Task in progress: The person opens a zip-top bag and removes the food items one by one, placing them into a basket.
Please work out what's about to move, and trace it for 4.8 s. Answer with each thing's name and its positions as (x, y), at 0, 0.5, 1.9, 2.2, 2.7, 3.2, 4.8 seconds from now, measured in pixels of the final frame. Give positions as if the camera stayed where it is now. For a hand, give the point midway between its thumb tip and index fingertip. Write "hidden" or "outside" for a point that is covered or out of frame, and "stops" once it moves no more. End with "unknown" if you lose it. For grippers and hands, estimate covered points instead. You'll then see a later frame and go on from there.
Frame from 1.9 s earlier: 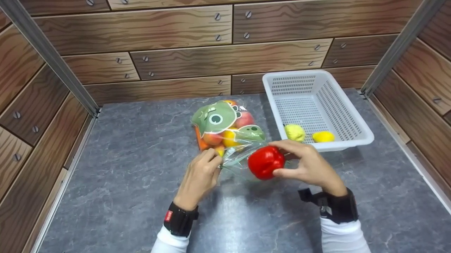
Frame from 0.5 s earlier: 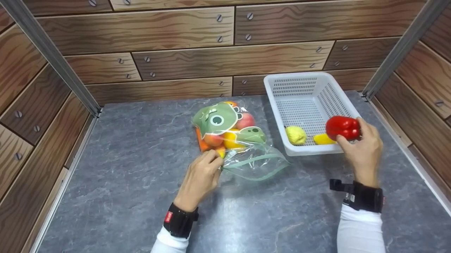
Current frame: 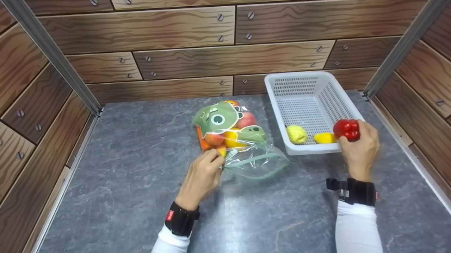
red bell pepper: (347, 130) (314, 107) stops
right hand: (354, 132) (348, 136) (264, 171) (255, 174) (255, 160) (258, 157) unknown

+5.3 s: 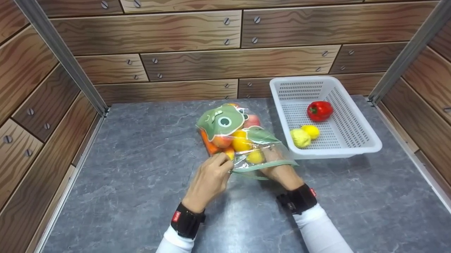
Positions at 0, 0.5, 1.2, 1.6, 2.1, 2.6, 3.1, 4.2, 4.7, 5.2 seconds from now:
yellow lemon: (256, 156) (254, 159) (257, 165) (265, 172) (284, 159) (304, 139) (319, 135) (322, 138) (317, 139) (321, 144)
right hand: (264, 159) (263, 162) (264, 170) (270, 173) (290, 161) (311, 143) (325, 138) stops

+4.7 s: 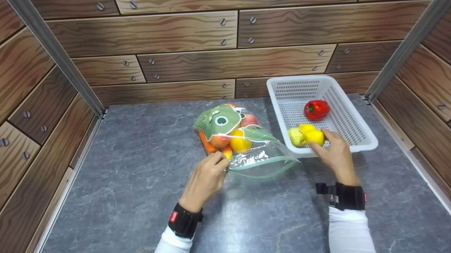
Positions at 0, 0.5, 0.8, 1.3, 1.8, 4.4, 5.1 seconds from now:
yellow lemon: (314, 138) (318, 142) (323, 141) stops
large orange: (240, 141) (240, 141) (240, 141) (240, 141) (240, 141) (240, 144) (242, 151)
right hand: (320, 140) (322, 137) (319, 133) (283, 155) (267, 175) (251, 148) (248, 153)

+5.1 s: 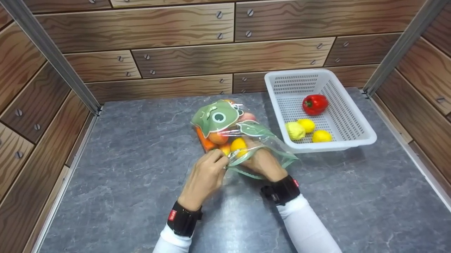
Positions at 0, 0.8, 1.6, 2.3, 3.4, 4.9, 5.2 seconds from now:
large orange: (240, 148) (247, 161) (268, 163) (306, 134) (313, 129) (307, 129) (307, 129)
right hand: (246, 149) (253, 164) (271, 163) (309, 137) (319, 130) (282, 140) (267, 160)

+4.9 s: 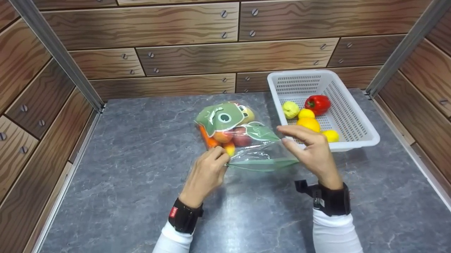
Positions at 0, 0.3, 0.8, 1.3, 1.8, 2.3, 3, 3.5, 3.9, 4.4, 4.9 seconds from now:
pink-red peach: (242, 137) (242, 137) (242, 137) (242, 137) (242, 137) (241, 139) (244, 147) (251, 153) (252, 157) (253, 164) (259, 167)
right hand: (285, 139) (270, 159) (258, 172) (258, 165) (245, 148) (244, 151) (246, 153) (251, 160) (254, 159) (256, 165) (261, 171)

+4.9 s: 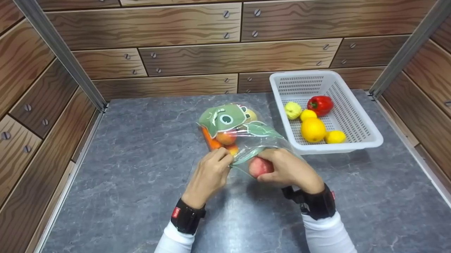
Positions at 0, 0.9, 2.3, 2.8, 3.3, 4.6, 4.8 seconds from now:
pink-red peach: (261, 167) (275, 151) (306, 131) (302, 137) stops
right hand: (262, 171) (277, 154) (310, 133) (308, 135) (304, 131) (263, 173) (260, 172)

